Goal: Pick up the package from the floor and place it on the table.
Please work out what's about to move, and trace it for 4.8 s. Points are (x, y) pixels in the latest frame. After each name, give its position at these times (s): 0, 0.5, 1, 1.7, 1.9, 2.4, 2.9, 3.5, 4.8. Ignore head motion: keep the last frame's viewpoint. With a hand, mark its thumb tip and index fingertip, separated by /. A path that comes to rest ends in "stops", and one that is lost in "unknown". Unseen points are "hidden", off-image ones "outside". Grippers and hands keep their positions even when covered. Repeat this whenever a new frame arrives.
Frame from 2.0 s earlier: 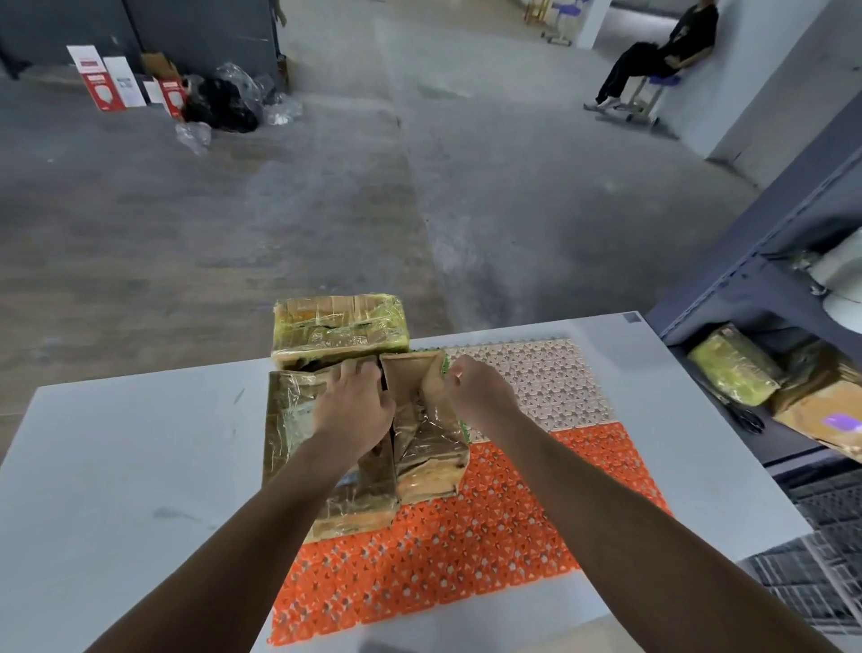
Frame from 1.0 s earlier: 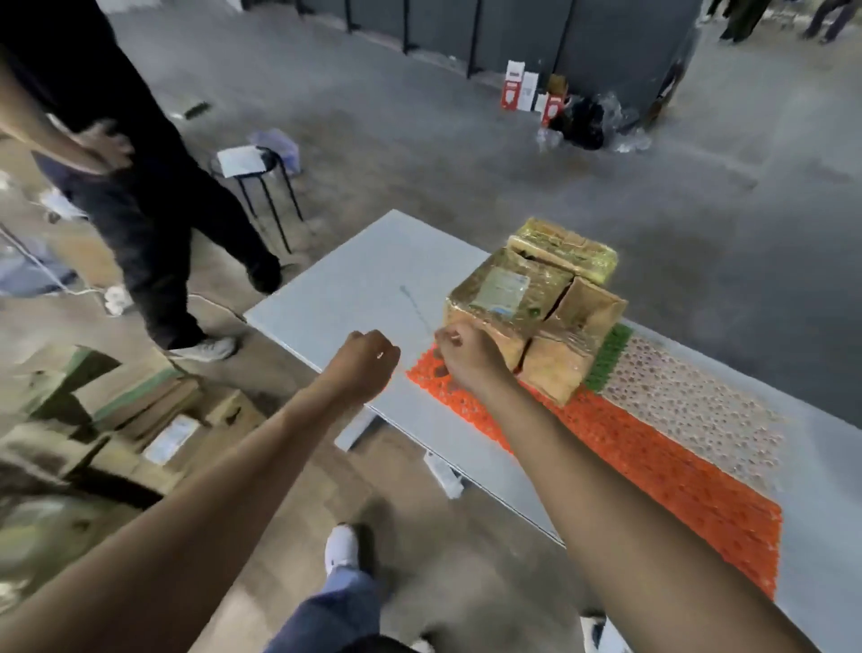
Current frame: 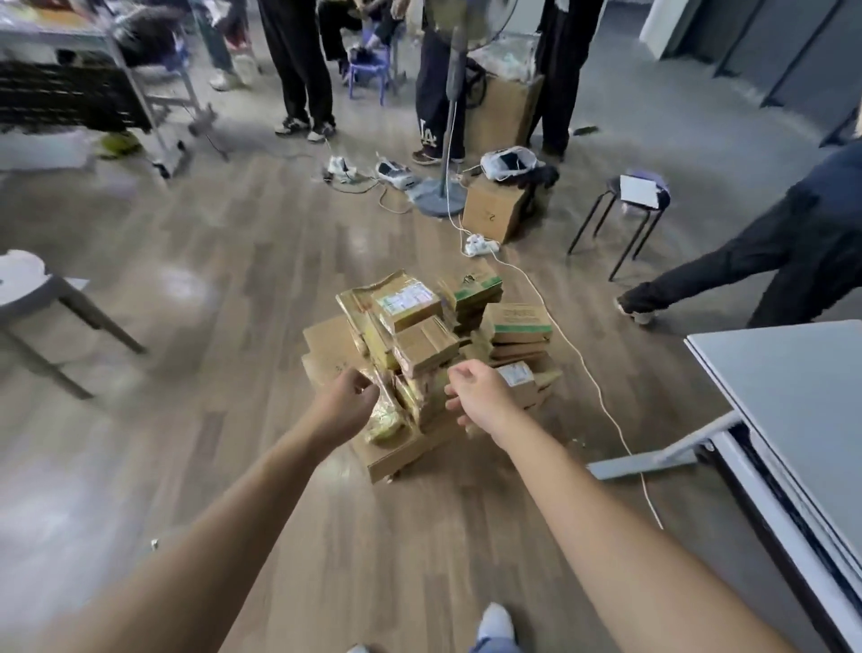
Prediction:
flat yellow-taped package: (381, 420) (381, 420) (381, 420) (381, 420) (381, 420) (369, 405) (343, 372) (338, 339) (338, 339)
left hand: (372, 384)/(371, 390) (317, 308)/(319, 314) (325, 265)/(327, 273) (335, 310)/(337, 317) (347, 343)/(352, 347) (360, 376)/(364, 374) (344, 353)/(343, 351) (360, 298)/(366, 300) (382, 309)/(388, 307)
right hand: (457, 368)/(448, 373) (391, 301)/(386, 306) (369, 275)/(364, 278) (354, 322)/(353, 325) (360, 359)/(361, 363) (379, 411)/(402, 421) (361, 376)/(372, 390) (371, 341)/(371, 336) (403, 336)/(446, 341)

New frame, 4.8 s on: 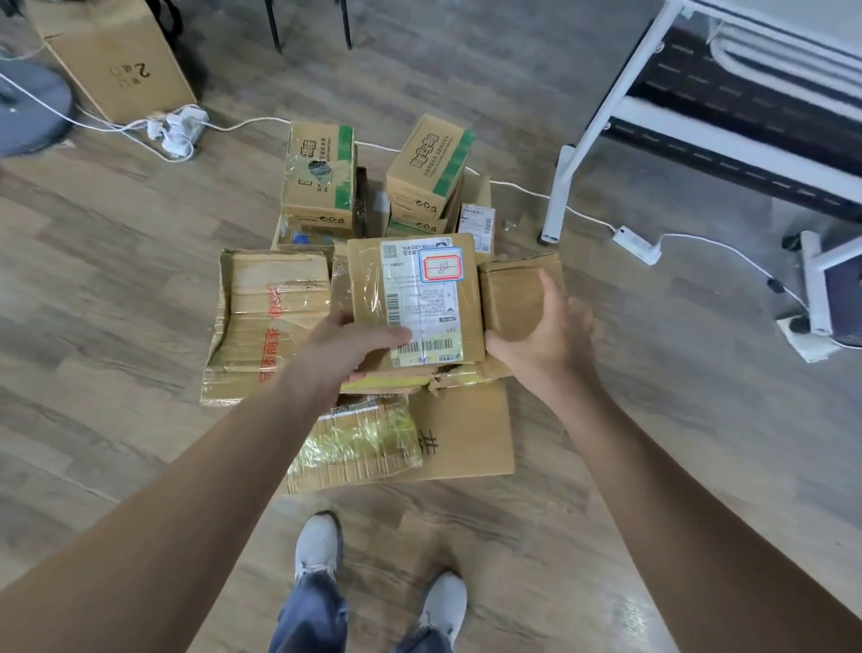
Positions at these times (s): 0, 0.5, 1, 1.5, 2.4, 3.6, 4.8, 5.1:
box with red-stamped shipping label: (414, 302) (508, 457) (475, 438) (458, 438) (431, 442) (431, 442) hidden hidden
small plain brown box: (519, 299) (590, 425) (535, 429) (513, 418) (506, 416) (506, 416) hidden hidden
taped box with black printed text: (384, 380) (384, 380) (384, 380) (384, 380) (384, 380) (451, 94) outside outside
left hand: (410, 337)/(386, 321) (505, 492)/(479, 478) (458, 446)/(434, 443) (434, 444)/(412, 429) (376, 395)/(376, 378) (296, 2)/(343, 35) outside outside
right hand: (483, 331)/(541, 265) (564, 461)/(615, 397) (512, 447)/(548, 403) (491, 438)/(531, 394) (451, 393)/(455, 366) outside outside outside

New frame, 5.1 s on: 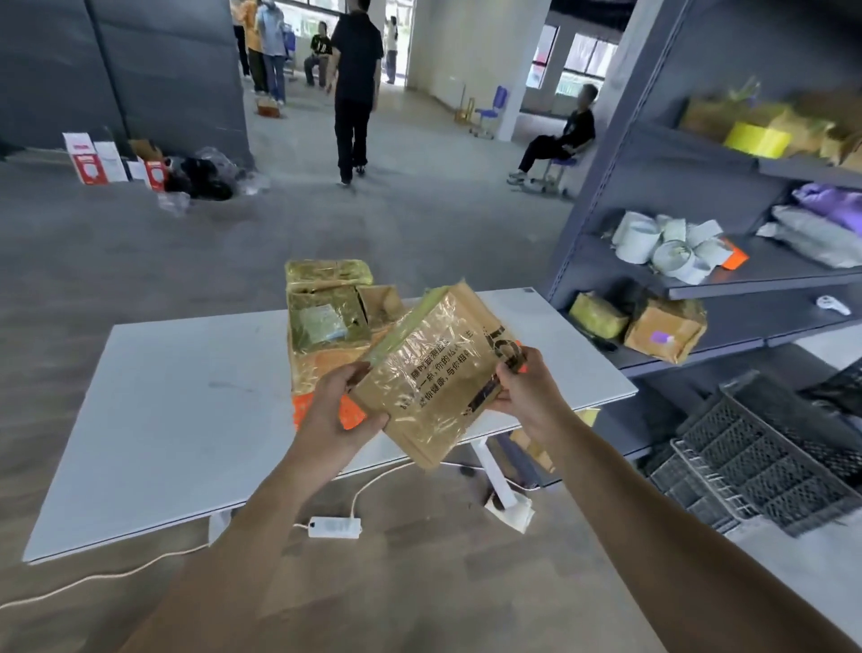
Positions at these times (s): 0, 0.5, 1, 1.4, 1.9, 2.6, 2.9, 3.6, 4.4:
taped box with black printed text: (438, 373) (456, 277) (466, 255) (445, 252) (411, 280) (405, 286) (402, 287) (406, 291) (413, 284)
left hand: (387, 415)/(370, 366) (423, 275)/(427, 264) (441, 212)/(426, 222) (422, 220)/(416, 216) (374, 281)/(370, 264) (382, 278)/(367, 256) (374, 277)/(362, 258) (364, 292)/(361, 281) (389, 274)/(382, 266)
right hand: (497, 366)/(505, 356) (514, 261)/(507, 251) (508, 218)/(507, 228) (480, 228)/(474, 231) (441, 250)/(437, 256) (426, 248)/(425, 254) (409, 255)/(407, 256) (404, 257)/(403, 264) (430, 251)/(427, 259)

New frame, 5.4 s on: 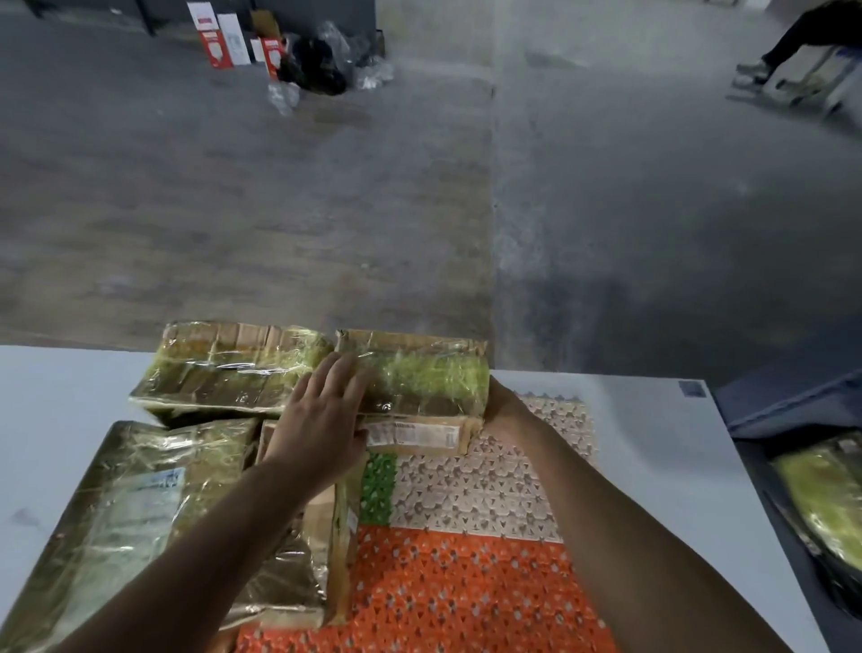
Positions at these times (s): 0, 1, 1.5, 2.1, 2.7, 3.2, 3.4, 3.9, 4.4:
left hand: (357, 444)/(365, 375) (316, 432)/(308, 389) (204, 478)/(203, 451) outside/(142, 598) outside unknown
right hand: (468, 415)/(454, 384) (450, 463)/(457, 467) (342, 477)/(347, 479) (296, 584)/(318, 559) outside unknown

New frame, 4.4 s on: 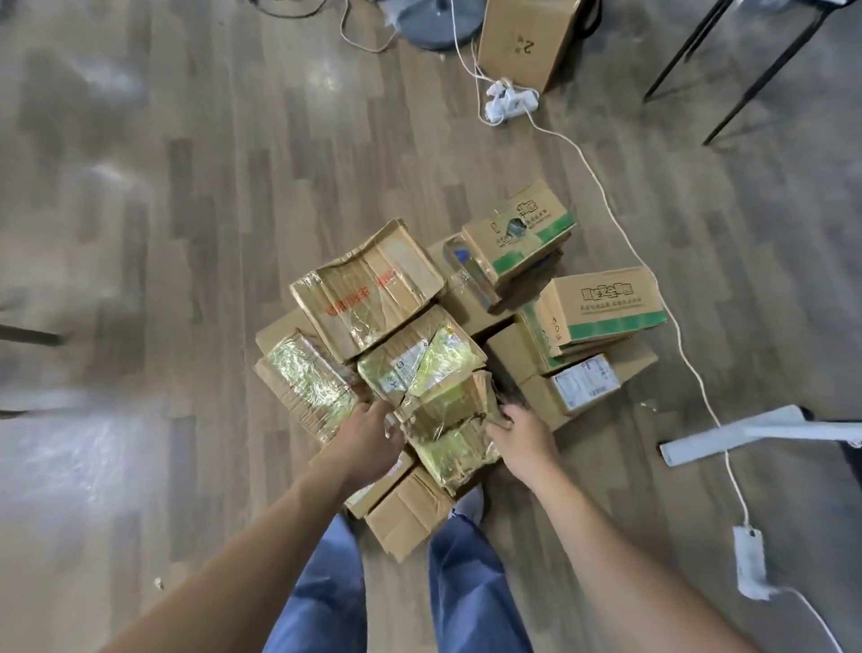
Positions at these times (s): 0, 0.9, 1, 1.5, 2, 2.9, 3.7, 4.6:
crumpled yellow-taped box: (448, 424) (670, 494) (773, 591) outside outside outside outside outside
left hand: (403, 425)/(393, 397) (724, 581)/(686, 564) outside unknown
right hand: (490, 426)/(502, 409) outside outside unknown

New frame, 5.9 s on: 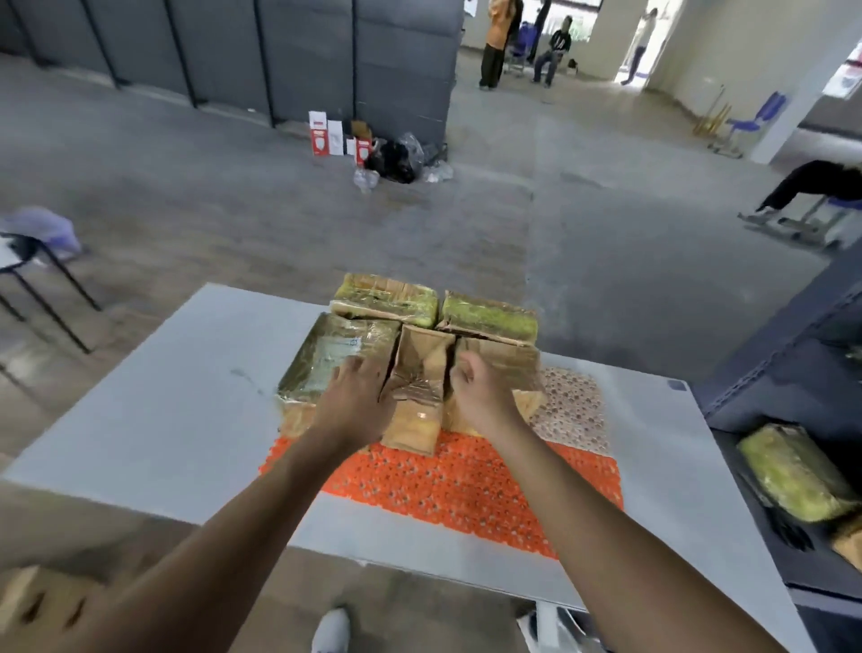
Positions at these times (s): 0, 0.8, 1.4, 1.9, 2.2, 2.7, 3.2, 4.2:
left hand: (387, 390)/(382, 366) outside unknown
right hand: (454, 364)/(455, 350) outside unknown

